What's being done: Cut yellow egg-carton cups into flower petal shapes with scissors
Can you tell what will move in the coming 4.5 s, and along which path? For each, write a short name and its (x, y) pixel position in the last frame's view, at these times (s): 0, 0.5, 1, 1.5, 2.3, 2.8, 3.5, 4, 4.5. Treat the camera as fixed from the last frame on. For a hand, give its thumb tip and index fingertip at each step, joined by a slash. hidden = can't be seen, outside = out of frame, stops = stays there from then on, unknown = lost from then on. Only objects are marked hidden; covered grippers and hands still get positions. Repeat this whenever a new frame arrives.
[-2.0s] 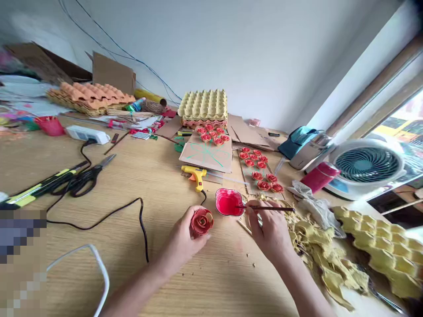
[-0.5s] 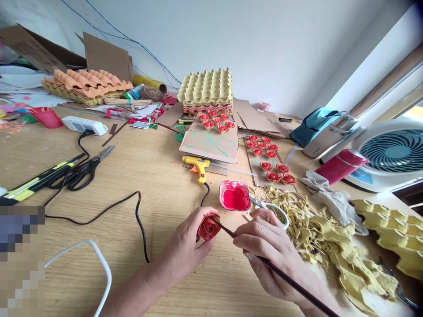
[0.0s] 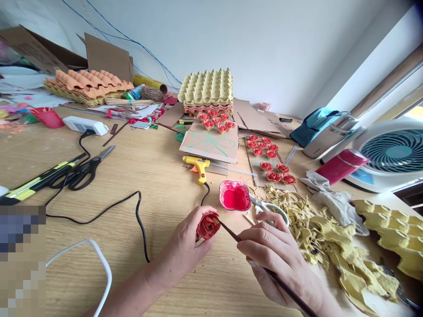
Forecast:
red egg-carton rose: (208, 225) (207, 224) (206, 223) stops
long dark paintbrush: (271, 273) (271, 273) (271, 275) (273, 274) (302, 271) (280, 215) (312, 232) (303, 247) (302, 249)
left hand: (209, 233)/(217, 214) (209, 231)/(214, 213) (208, 230)/(213, 213) (209, 229)/(213, 213) (211, 232)/(210, 212) (210, 229)/(209, 208) (209, 234)/(213, 213) stops
right hand: (253, 254)/(238, 255) (255, 253)/(239, 254) (253, 254)/(237, 255) (253, 253)/(238, 256) (259, 247)/(244, 242) (258, 211)/(253, 212) (270, 225)/(259, 222) (258, 234)/(248, 232) (257, 236)/(246, 233)

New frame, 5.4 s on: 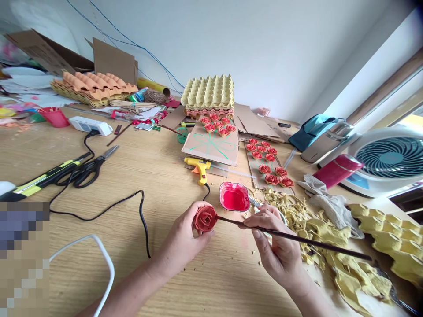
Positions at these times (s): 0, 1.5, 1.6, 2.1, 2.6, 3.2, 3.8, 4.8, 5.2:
red egg-carton rose: (206, 218) (253, 171) (258, 169) (253, 168) (253, 171) (256, 174) stops
long dark paintbrush: (292, 238) (407, 245) (414, 249) outside outside outside outside (309, 235) (294, 220)
left hand: (210, 229)/(211, 211) (260, 184)/(254, 166) (263, 181)/(259, 166) (255, 176)/(253, 167) (253, 178)/(254, 170) (255, 182)/(255, 171) (274, 168)/(271, 158) (197, 191)/(205, 196) (195, 190)/(203, 192)
right hand: (256, 231)/(246, 227) (371, 219)/(361, 209) (371, 220)/(362, 210) (373, 223)/(367, 213) (381, 226)/(374, 215) (375, 225)/(370, 214) (379, 225)/(363, 213) (297, 223)/(291, 218) (292, 225)/(283, 211)

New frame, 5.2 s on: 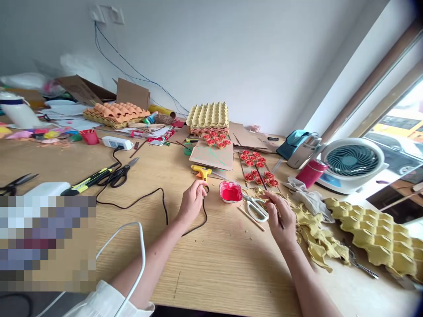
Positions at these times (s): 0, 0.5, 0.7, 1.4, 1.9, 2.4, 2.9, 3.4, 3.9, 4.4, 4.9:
long dark paintbrush: (269, 196) (252, 201) (255, 197) (298, 217) (291, 217) (290, 217) (291, 224) stops
left hand: (202, 184)/(208, 186) (204, 185)/(207, 189) (204, 185)/(207, 189) (205, 185)/(208, 189) (206, 186)/(208, 190) (207, 187)/(209, 191) (206, 186)/(208, 189) (198, 185)/(199, 185) (193, 183)/(196, 189) (192, 181)/(196, 183) (192, 180)/(195, 181)
right hand: (269, 202)/(263, 193) (252, 211)/(247, 212) (252, 210)/(248, 202) (302, 238)/(293, 227) (296, 236)/(286, 226) (292, 235)/(288, 225) (322, 224)/(321, 215) (302, 216)/(298, 210) (200, 178)/(203, 173) (202, 178)/(203, 172) (198, 179)/(203, 171)

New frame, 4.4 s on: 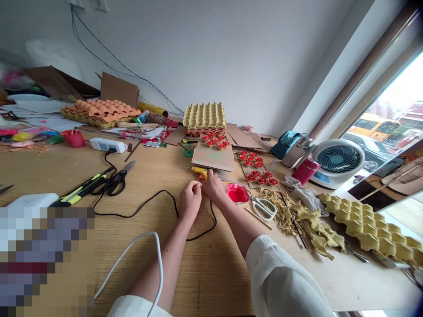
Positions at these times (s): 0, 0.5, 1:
right hand: (206, 182)/(206, 176) (203, 183)/(207, 174) (292, 210)/(287, 207)

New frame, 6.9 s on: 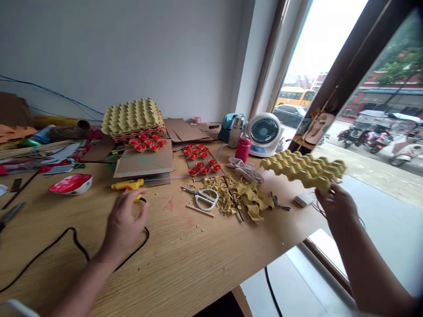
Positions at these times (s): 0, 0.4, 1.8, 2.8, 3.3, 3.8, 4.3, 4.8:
yellow egg tray with torn edges: (305, 168) hidden (191, 195) (202, 198) (206, 201) (205, 201) (207, 202) (209, 203)
left hand: (147, 203)/(149, 190) (165, 213)/(170, 214) (148, 209)/(155, 197) (166, 216)/(160, 206) (170, 217)/(162, 206) (171, 215)/(166, 205) (171, 217)/(168, 206) (172, 219)/(172, 207)

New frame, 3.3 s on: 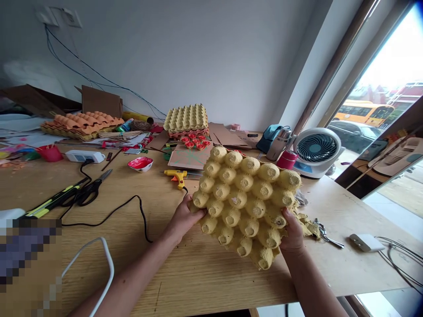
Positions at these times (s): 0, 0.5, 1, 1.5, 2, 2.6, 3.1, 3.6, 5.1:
yellow egg tray with torn edges: (246, 204) (244, 204) (247, 206) (250, 207) (251, 207) (283, 197) (264, 201) (253, 209) (244, 211)
yellow egg-carton cup: hidden hidden hidden hidden hidden (196, 209) (204, 214) hidden hidden
left hand: (211, 209)/(203, 197) (212, 207)/(207, 197) (213, 209)/(210, 198) (216, 211)/(214, 200) (217, 211)/(215, 200) (208, 205)/(206, 190) (215, 227)/(214, 206) (213, 229)/(216, 212) (215, 210)/(211, 195)
right hand: (282, 207)/(268, 196) (283, 199)/(271, 192) (284, 197)/(276, 188) (288, 197)/(277, 188) (290, 195)/(279, 188) (317, 196)/(304, 186) (305, 195)/(291, 189) (293, 198)/(281, 189) (285, 204)/(273, 195)

